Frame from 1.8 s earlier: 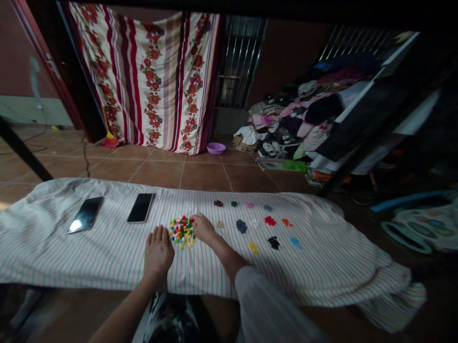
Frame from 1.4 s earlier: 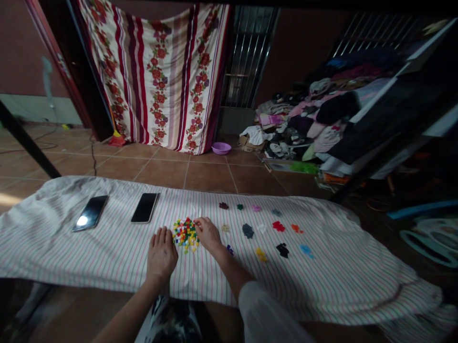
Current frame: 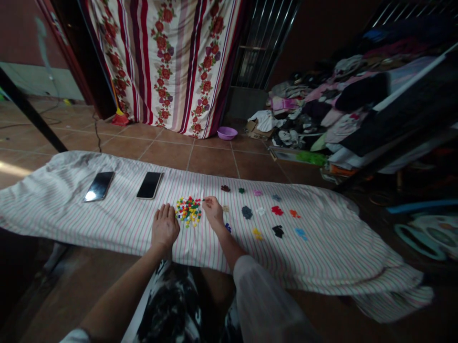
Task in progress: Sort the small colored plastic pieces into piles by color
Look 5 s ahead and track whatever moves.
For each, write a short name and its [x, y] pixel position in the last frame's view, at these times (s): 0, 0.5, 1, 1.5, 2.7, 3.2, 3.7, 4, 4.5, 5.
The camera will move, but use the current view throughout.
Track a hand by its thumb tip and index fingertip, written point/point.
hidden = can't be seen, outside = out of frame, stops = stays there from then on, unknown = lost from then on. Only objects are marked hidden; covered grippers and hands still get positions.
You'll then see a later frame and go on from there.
small dark green plastic piece: [203, 200] [204, 200] [202, 200] [206, 195] [244, 191] hidden hidden hidden hidden hidden
small dark brown plastic piece: hidden hidden hidden hidden hidden hidden hidden [240, 191] [226, 189] [223, 188]
right hand: [203, 203]/[204, 201] [204, 203]/[202, 201] [204, 205]/[202, 201] [208, 198]/[205, 196] [246, 196]/[242, 190] unknown

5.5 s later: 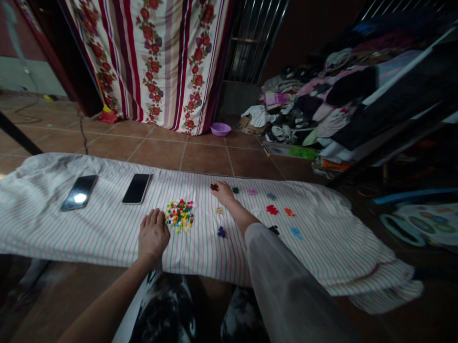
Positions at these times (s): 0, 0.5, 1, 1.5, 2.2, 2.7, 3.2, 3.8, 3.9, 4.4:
small green plastic piece: hidden hidden hidden hidden [189, 205] [192, 202] [233, 190] [237, 193] stops
right hand: [212, 192]/[212, 186] [212, 192]/[212, 187] [217, 188]/[211, 185] [194, 207]/[189, 206] [191, 210]/[186, 208] [195, 205]/[190, 205] [236, 193]/[233, 190] [240, 195]/[236, 193] [240, 195]/[236, 193] [242, 198]/[236, 198]

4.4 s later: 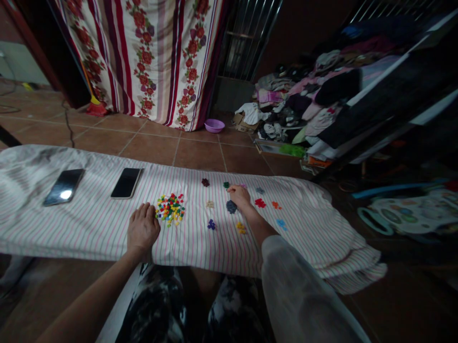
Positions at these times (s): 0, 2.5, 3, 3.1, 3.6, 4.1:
right hand: [232, 192]/[226, 192] [193, 276]/[186, 275] [184, 277]/[175, 278] [185, 270]/[177, 270] [189, 227]/[183, 219] [184, 209]/[181, 207]

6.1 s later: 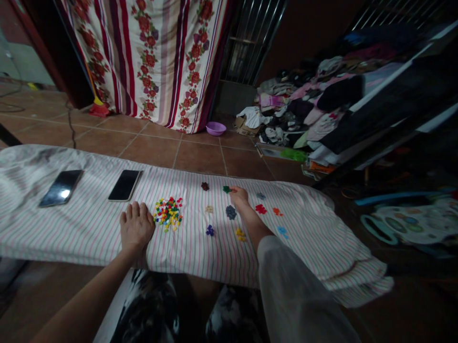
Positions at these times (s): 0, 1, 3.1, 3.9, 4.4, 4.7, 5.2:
small red plastic piece: hidden hidden hidden [180, 202] [180, 201] [187, 201] [247, 203]

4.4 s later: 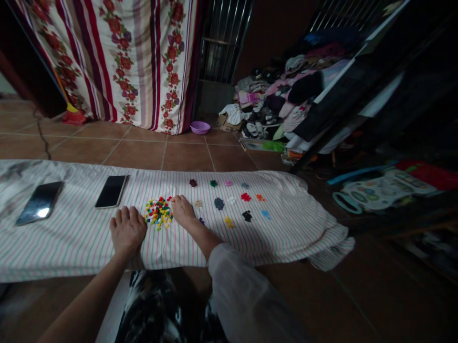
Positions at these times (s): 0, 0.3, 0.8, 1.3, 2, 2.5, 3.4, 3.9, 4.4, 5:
small red plastic piece: [170, 199] [176, 198] [233, 193] [249, 196] [248, 197] hidden hidden hidden hidden hidden
small red plastic piece: hidden hidden hidden hidden hidden hidden [169, 199] [171, 199] [173, 198] [194, 195]
right hand: [174, 204]/[172, 203] [180, 200]/[176, 199] [235, 197]/[231, 194] [253, 199]/[247, 195] [252, 198]/[246, 195] [207, 201]/[200, 199] [175, 199]/[170, 199] [173, 201]/[170, 201] [175, 200]/[173, 201] [194, 198]/[194, 196]

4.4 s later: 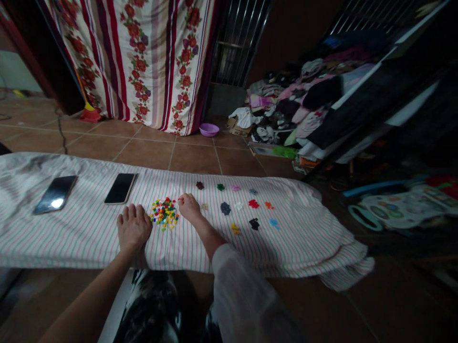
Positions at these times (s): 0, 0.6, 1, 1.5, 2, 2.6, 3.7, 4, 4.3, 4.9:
small red plastic piece: [179, 199] [201, 198] [251, 200] [259, 206] [258, 206] hidden hidden hidden hidden hidden
small red plastic piece: hidden hidden hidden hidden hidden hidden [174, 200] [176, 201] [176, 201] [194, 197]
right hand: [181, 201]/[179, 202] [201, 201]/[200, 198] [251, 203]/[250, 201] [263, 211]/[259, 209] [261, 211]/[257, 207] [233, 200]/[226, 196] [178, 202]/[175, 202] [179, 202]/[176, 202] [178, 202]/[176, 203] [196, 200]/[194, 199]

